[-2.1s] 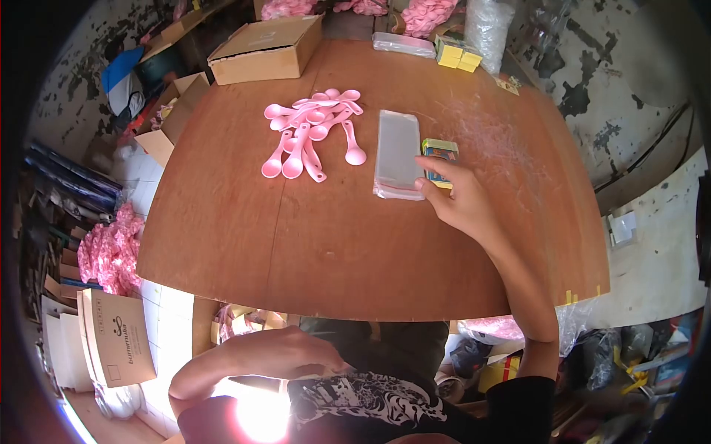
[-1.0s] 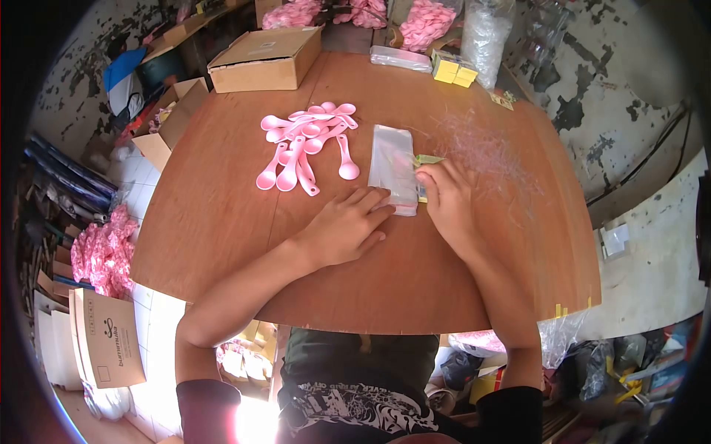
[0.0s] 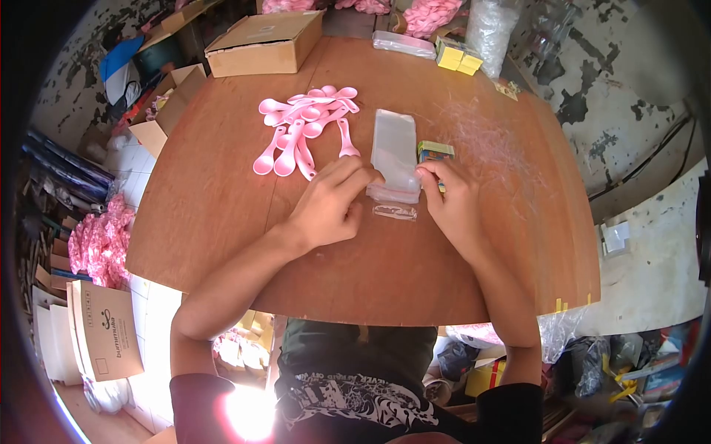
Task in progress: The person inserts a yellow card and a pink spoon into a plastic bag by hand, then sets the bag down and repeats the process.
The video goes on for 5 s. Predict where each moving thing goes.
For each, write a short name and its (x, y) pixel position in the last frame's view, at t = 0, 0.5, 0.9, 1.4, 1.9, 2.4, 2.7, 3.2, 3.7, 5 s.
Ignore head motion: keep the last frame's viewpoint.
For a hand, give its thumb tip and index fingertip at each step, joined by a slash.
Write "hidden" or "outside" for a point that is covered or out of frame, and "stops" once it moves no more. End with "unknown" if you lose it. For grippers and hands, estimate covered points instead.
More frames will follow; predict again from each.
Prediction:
clear plastic bag: (394, 178) (381, 201) (368, 172) (356, 186) (368, 220) (366, 223) (377, 211) (388, 220) (356, 252) (354, 226)
yellow card: (435, 155) (435, 155) (435, 155) (433, 166) (417, 160) (387, 203) (374, 219) (360, 256) (298, 272) (312, 252)
pink plastic spoon: (347, 141) (347, 141) (347, 141) (347, 141) (347, 141) (347, 141) (347, 141) (347, 141) (347, 141) (391, 176)
left hand: (342, 203)/(380, 172) (371, 193)/(385, 166) (364, 175)/(364, 163) (366, 168)/(370, 171) (382, 197)/(385, 200) (389, 207)/(388, 203) (399, 202)/(394, 193) (424, 220)/(425, 190) (357, 271)/(371, 244) (372, 226)/(378, 196)
right hand: (419, 170)/(423, 171) (403, 206)/(408, 200) (453, 181)/(452, 166) (446, 179)/(446, 172) (465, 156)/(457, 155) (424, 186)/(422, 180) (420, 205)/(410, 194) (407, 235)/(394, 226) (355, 133)/(356, 124) (409, 158)/(430, 132)

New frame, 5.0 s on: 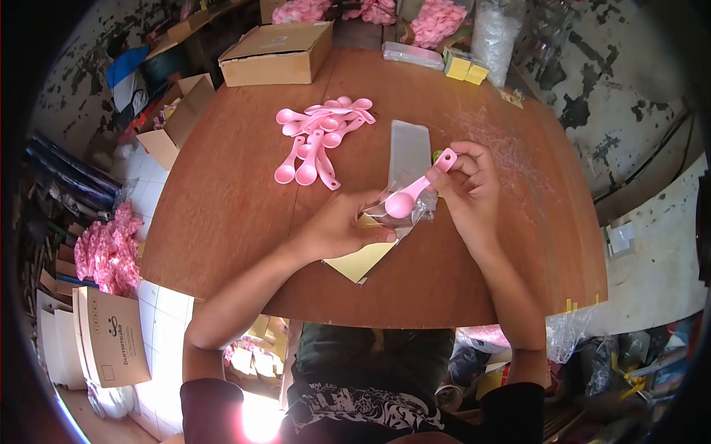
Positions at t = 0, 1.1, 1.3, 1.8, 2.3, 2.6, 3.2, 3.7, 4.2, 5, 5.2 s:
clear plastic bag: (380, 233) (424, 185) (380, 252) (377, 266) (380, 277) (390, 263) (376, 280) (395, 244) (395, 230) (398, 235) (397, 235)
yellow card: (358, 255) (416, 196) (363, 276) (360, 286) (357, 296) (363, 286) (360, 297) (384, 272) (383, 259) (396, 250) (394, 250)
pink plastic spoon: (420, 185) (432, 178) (384, 244) (385, 255) (388, 269) (391, 259) (389, 267) (396, 249) (396, 230) (404, 217) (403, 216)
left hand: (398, 233)/(402, 204) (370, 185)/(377, 164) (385, 211)/(400, 199) (384, 223)/(407, 204) (386, 240)/(413, 224) (388, 224)/(409, 200) (390, 238)/(410, 219) (382, 212)/(395, 194) (378, 198)/(390, 175) (382, 199)/(389, 194) (380, 198)/(388, 192)
right hand: (433, 168)/(451, 144) (460, 151)/(455, 141) (414, 198)/(405, 197) (410, 208)/(414, 203) (427, 214)/(430, 213) (478, 195)/(478, 192) (417, 225)/(422, 224) (514, 180)/(507, 180) (475, 177)/(474, 164) (422, 206)/(418, 199) (424, 207)/(420, 200)

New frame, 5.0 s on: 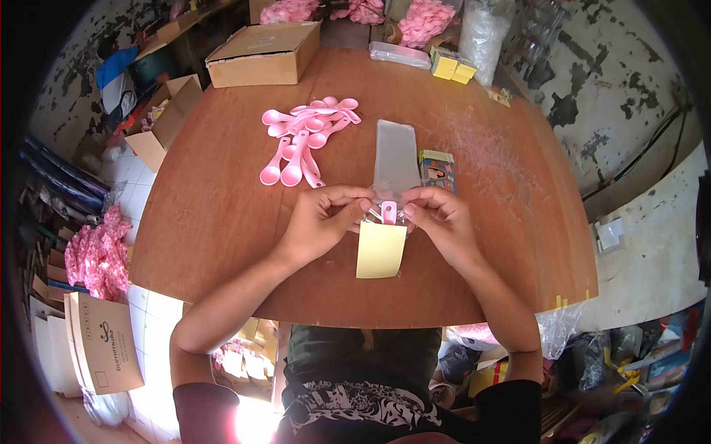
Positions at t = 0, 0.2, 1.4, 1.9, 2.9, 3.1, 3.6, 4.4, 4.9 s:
clear plastic bag: (383, 235) (383, 235) (380, 239) (335, 366) hidden hidden hidden hidden hidden
yellow card: (381, 250) (379, 250) (379, 251) (323, 370) hidden hidden hidden hidden hidden
pink plastic spoon: (389, 216) (388, 215) (385, 215) (343, 362) hidden hidden hidden hidden hidden
clear plastic bag: hidden hidden (396, 164) (400, 168) (418, 221) (369, 228) (354, 205) (354, 268) (350, 257)
yellow card: (438, 173) (438, 173) (438, 173) (438, 173) (438, 173) (438, 173) (439, 175) (401, 210) (367, 228)
left hand: (366, 199)/(374, 193) (365, 198)/(373, 192) (374, 219)/(371, 207) (322, 370)/(344, 352) (398, 240)/(402, 229) (368, 204)/(366, 193) (356, 182)/(359, 185) (381, 228)/(381, 231) (386, 209)/(386, 206)
right hand: (407, 205)/(403, 198) (409, 207)/(405, 200) (400, 220)/(401, 207) (414, 215)/(410, 202) (426, 230)/(421, 224) (450, 188)/(449, 174) (448, 185)/(446, 179) (431, 188)/(431, 186) (400, 208)/(393, 197)

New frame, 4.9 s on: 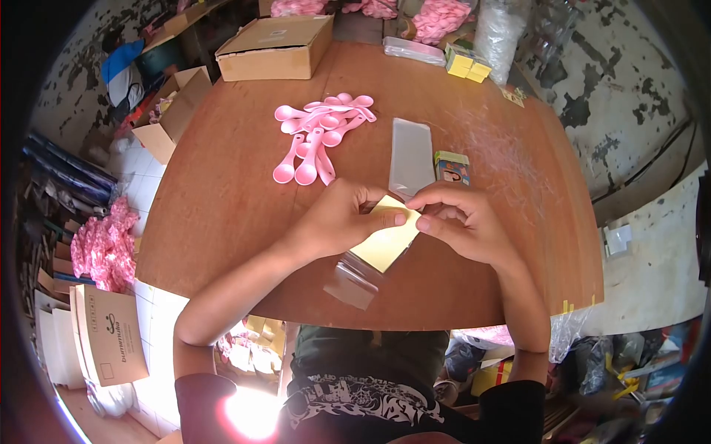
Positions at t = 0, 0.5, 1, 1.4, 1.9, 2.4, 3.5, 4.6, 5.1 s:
clear plastic bag: (367, 262) (339, 227) (349, 227) (350, 213) (361, 207) (356, 189) (348, 195) (354, 216) (349, 254)
yellow card: (386, 234) (358, 190) (338, 228) (339, 212) (345, 223) (339, 208) (328, 225) (329, 247) (328, 270)
pink plastic spoon: hidden hidden hidden hidden (338, 105) (410, 92) (344, 166) (345, 215) (356, 243)
left hand: (405, 217)/(404, 212) (366, 196)/(372, 177) (360, 191)/(377, 176) (357, 202)/(356, 174) (365, 211)/(365, 182) (352, 197)/(353, 167) (352, 192)/(349, 146) (344, 191)/(352, 150) (358, 215)/(368, 193)
right hand: (420, 216)/(413, 204) (403, 173)/(393, 158) (371, 207)/(361, 197) (370, 182)/(362, 181) (351, 104)/(341, 93) (447, 68)/(434, 67) (366, 125)/(369, 119) (387, 158)/(375, 154) (378, 200)/(384, 194)

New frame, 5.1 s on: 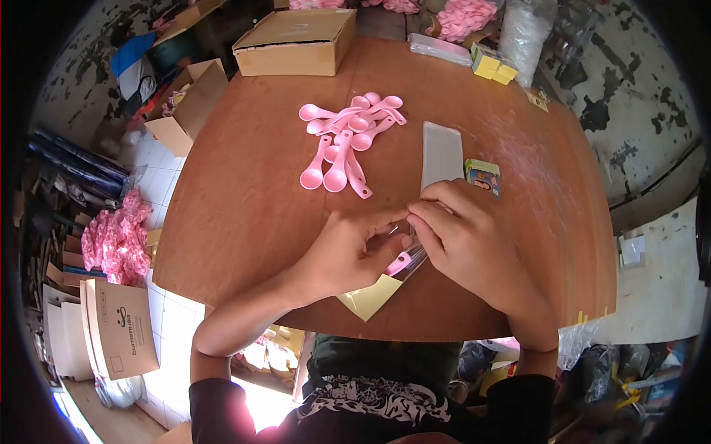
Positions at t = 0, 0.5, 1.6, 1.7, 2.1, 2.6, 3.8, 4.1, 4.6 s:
clear plastic bag: (387, 272) (407, 259) (436, 207) (438, 223) (418, 234) (416, 241) (321, 388) hidden hidden
yellow card: (370, 294) (383, 289) (429, 249) (434, 245) (413, 267) (414, 261) (307, 394) hidden hidden
pink plastic spoon: (397, 264) (402, 260) (442, 208) (442, 225) (424, 232) (422, 225) (339, 381) hidden hidden
left hand: (399, 234)/(409, 211) (398, 240)/(415, 208) (405, 226)/(377, 155) (415, 241)/(396, 168) (422, 255)/(424, 214) (399, 208)/(406, 199) (324, 384)/(345, 376) (278, 348)/(278, 329) (428, 285)/(440, 261)
right hand: (421, 220)/(429, 215) (461, 194)/(464, 191) (460, 207)/(451, 198) (456, 217)/(449, 207) (442, 212)/(434, 210) (442, 213)/(434, 205) (482, 187)/(485, 176) (459, 201)/(457, 196) (464, 189)/(465, 186)

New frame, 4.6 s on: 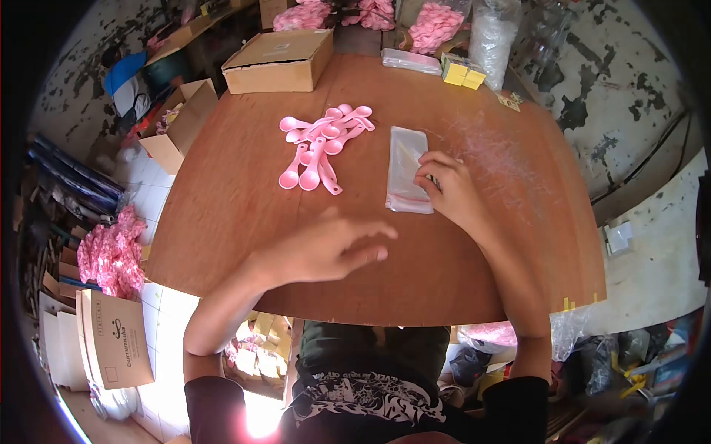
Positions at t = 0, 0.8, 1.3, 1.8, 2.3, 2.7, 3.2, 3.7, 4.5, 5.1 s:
clear plastic bag: (409, 166) (359, 189) (376, 236) (368, 237) (379, 244) (350, 230) (349, 231) (347, 225) (360, 248) (399, 168)
yellow card: hidden (447, 179) (423, 178) (405, 210) (375, 245) (336, 254) (334, 254) (337, 246) (345, 260) (389, 176)
pink plastic spoon: hidden hidden hidden hidden hidden (350, 118) (356, 116) (406, 142) (391, 205) (404, 161)
left hand: (381, 254)/(393, 234) (360, 164)/(358, 153) (393, 222)/(395, 207) (408, 212)/(411, 195) (426, 207)/(431, 200) (370, 227)/(372, 199) (365, 229)/(371, 196) (365, 224)/(370, 192) (376, 209)/(383, 216) (350, 186)/(359, 169)
right hand: (422, 177)/(423, 175) (459, 198)/(457, 185) (461, 171)/(455, 169) (438, 194)/(436, 185) (418, 231)/(408, 224) (384, 139)/(379, 139) (367, 125)/(365, 118) (439, 131)/(438, 125) (418, 174)/(419, 168) (445, 140)/(440, 130)

